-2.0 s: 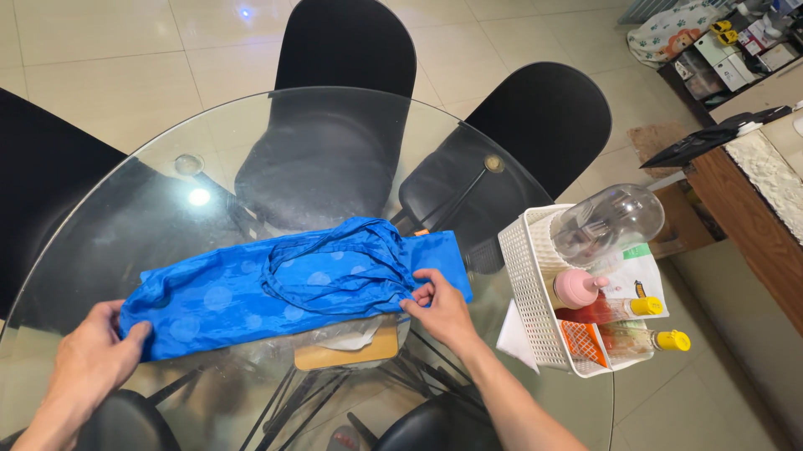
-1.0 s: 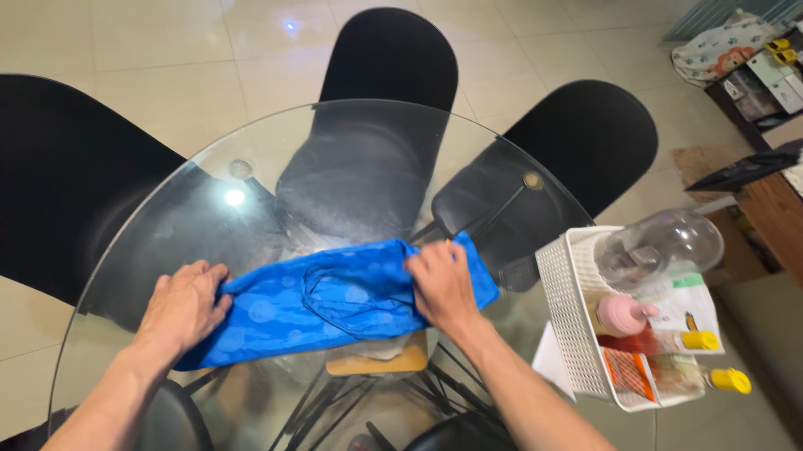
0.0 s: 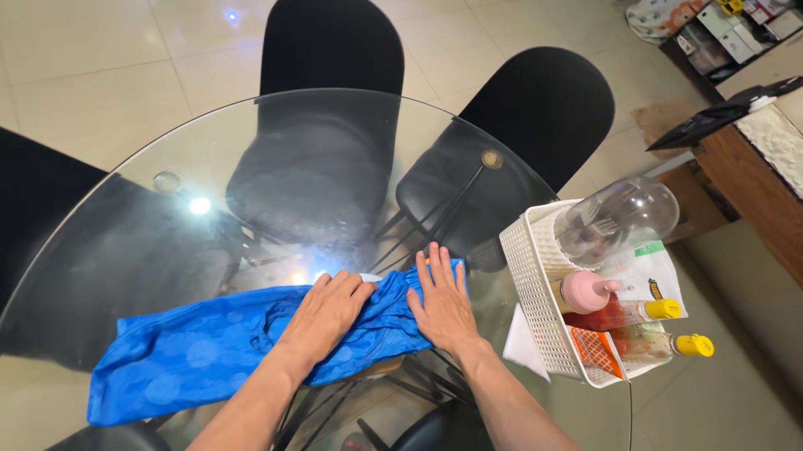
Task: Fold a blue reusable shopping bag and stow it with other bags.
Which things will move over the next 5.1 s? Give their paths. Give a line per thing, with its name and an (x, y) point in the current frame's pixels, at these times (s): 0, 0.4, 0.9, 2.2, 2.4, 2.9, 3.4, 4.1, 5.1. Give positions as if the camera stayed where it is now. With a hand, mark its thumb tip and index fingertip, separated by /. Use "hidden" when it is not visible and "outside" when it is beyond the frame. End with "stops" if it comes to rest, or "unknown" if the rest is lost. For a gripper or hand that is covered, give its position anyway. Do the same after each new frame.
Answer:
blue reusable shopping bag: (270, 341) (265, 338) (285, 329) (380, 300) (383, 281) (386, 276) (384, 280) (362, 275) (363, 292)
left hand: (356, 303)/(371, 286) (360, 297)/(383, 267) (272, 299)/(277, 264) (321, 397)/(338, 382) (336, 380)/(337, 374) (341, 345)/(337, 316) (322, 378)/(348, 330) (326, 329)/(327, 331) (309, 375)/(341, 327)
right hand: (412, 291)/(422, 251) (405, 301)/(407, 262) (399, 305)/(407, 268) (405, 413)/(386, 381) (402, 394)/(392, 381) (399, 349)/(418, 333) (422, 385)/(397, 340) (415, 331)/(410, 323) (411, 364)/(380, 328)

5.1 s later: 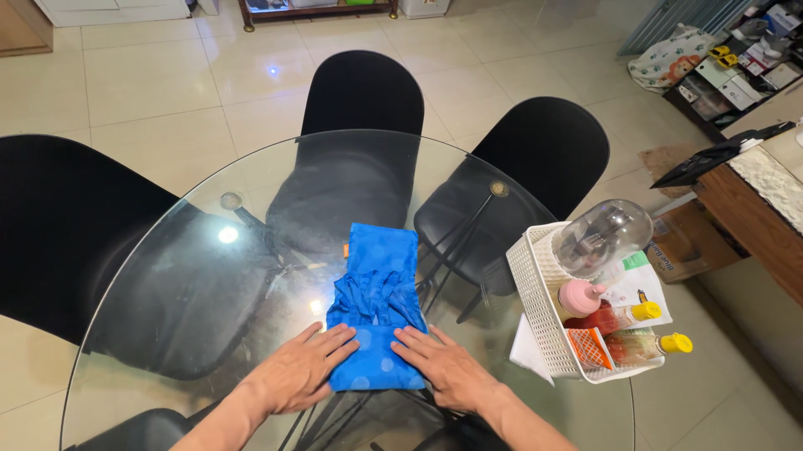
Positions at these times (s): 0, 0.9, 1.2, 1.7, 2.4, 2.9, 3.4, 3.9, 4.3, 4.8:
blue reusable shopping bag: (378, 309) (371, 295) (375, 303) (391, 319) (387, 302) outside outside outside outside outside
left hand: (328, 391)/(358, 343) (348, 308)/(326, 288) (359, 325)/(335, 303) (372, 321)/(357, 312) (326, 318)/(325, 231) outside/(400, 424) outside outside outside outside
right hand: (426, 379)/(395, 344) (397, 308)/(420, 286) (398, 314)/(414, 306) (411, 335)/(417, 300) (435, 381)/(453, 359) outside/(460, 432) outside outside outside outside

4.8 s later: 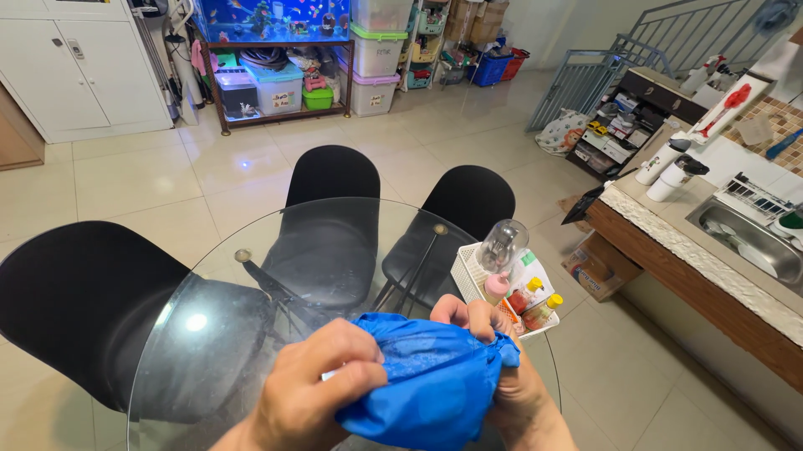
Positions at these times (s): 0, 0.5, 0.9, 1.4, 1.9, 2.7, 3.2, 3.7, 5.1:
blue reusable shopping bag: (427, 380) (455, 383) (480, 374) (440, 348) (425, 298) (421, 280) (403, 280) (403, 291) (415, 294)
left hand: (385, 402)/(386, 384) (378, 421)/(395, 365) outside/(434, 389) (417, 361)/(414, 345) (422, 315)/(417, 300) (394, 319)/(391, 304) (376, 318)/(375, 313) (395, 305)/(399, 260) (407, 270)/(405, 256)
right hand: (461, 353)/(486, 345) (524, 357)/(514, 347) (519, 331)/(493, 308) (467, 318)/(461, 314) (435, 286)/(432, 283) (426, 262)/(435, 268) (410, 265)/(417, 269) (421, 273)/(434, 273) (423, 276)/(430, 264)

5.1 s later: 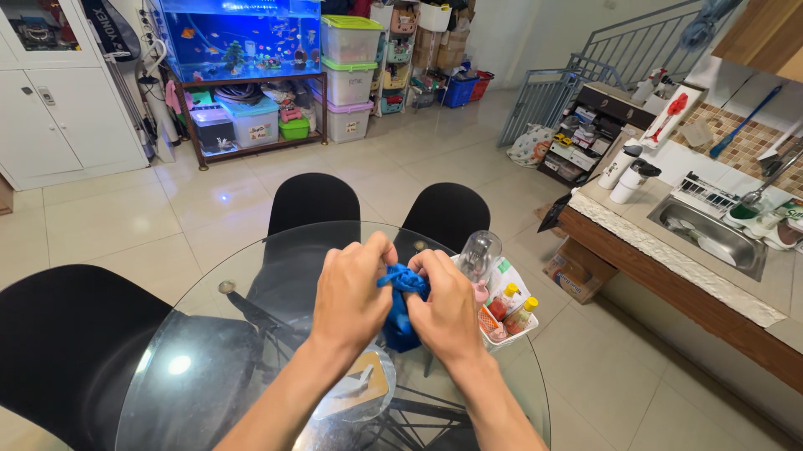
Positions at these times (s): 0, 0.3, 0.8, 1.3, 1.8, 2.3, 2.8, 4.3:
blue reusable shopping bag: (401, 301) (408, 269) (403, 247) (414, 286) (415, 276) (388, 267) (408, 266) (391, 282)
left hand: (391, 278)/(389, 265) (398, 269)/(394, 239) (403, 272)/(407, 267) (409, 288)/(394, 244) (406, 287)/(378, 244) (359, 259)/(369, 241) (383, 277)/(369, 217) (358, 279)/(353, 273)
right hand: (408, 283)/(413, 272) (409, 268)/(424, 258) (428, 261)/(440, 269) (441, 278)/(442, 248) (455, 279)/(449, 247) (446, 314)/(430, 245) (442, 296)/(449, 255) (438, 290)/(425, 273)

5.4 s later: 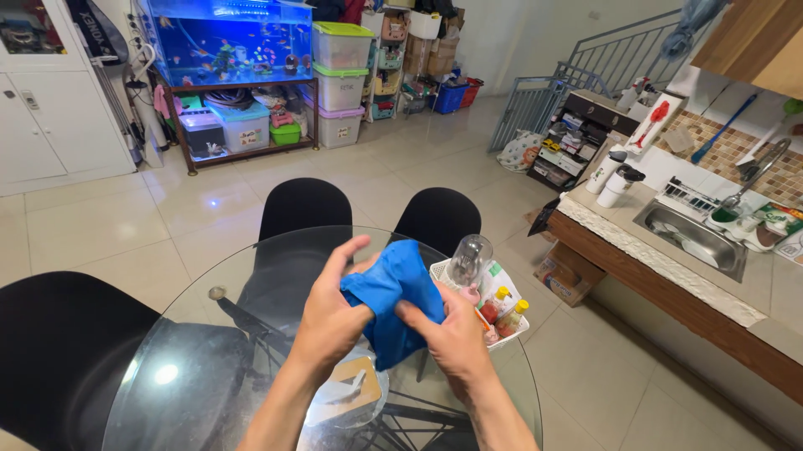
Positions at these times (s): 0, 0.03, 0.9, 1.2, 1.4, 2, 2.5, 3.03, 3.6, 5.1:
blue reusable shopping bag: (395, 301) (395, 301) (392, 325) (392, 307) (393, 306) (402, 287) (404, 300) (400, 301) (402, 323) (418, 287)
left hand: (375, 283)/(368, 234) (382, 290)/(371, 234) (390, 293)/(391, 272) (387, 295)/(391, 290) (385, 287)/(392, 270) (382, 289)/(387, 265) (389, 295)/(395, 273) (395, 286)/(388, 267) (397, 312)/(384, 244) (405, 297)/(408, 276)
right hand: (399, 304)/(397, 286) (398, 309)/(396, 288) (408, 298)/(394, 303) (401, 296)/(398, 291) (396, 296)/(396, 288) (431, 263)/(437, 237) (430, 278)/(434, 248) (423, 295)/(416, 275) (410, 320)/(414, 267) (479, 277)/(477, 252)

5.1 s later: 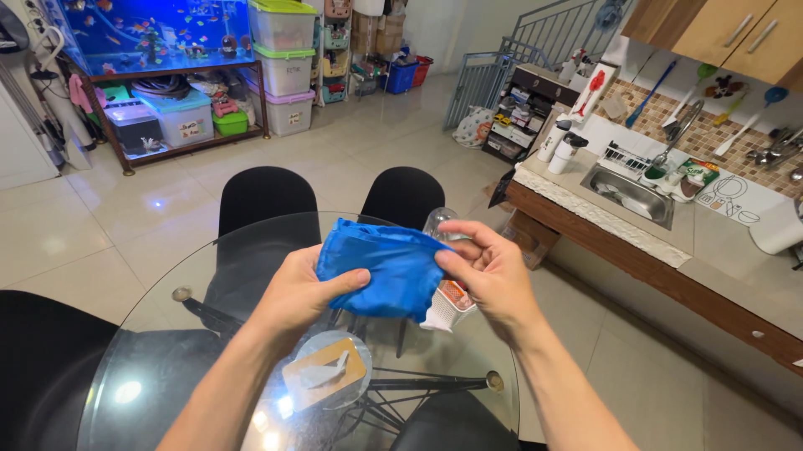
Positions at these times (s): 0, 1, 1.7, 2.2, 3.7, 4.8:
blue reusable shopping bag: (383, 269) (409, 269) (377, 272) (359, 270) (607, 440) (735, 329)
white triangle-folded plastic bag: (438, 318) (438, 318) (430, 301) (430, 305) outside outside
left hand: (371, 280)/(373, 260) (410, 259)/(398, 244) (379, 266)/(366, 258) (365, 267)/(349, 264) (610, 409)/(605, 404) (727, 296)/(718, 322)
right hand: (441, 253)/(438, 228) (444, 220)/(431, 243) (417, 315)/(422, 295) (432, 340)/(417, 320) outside/(741, 441) outside

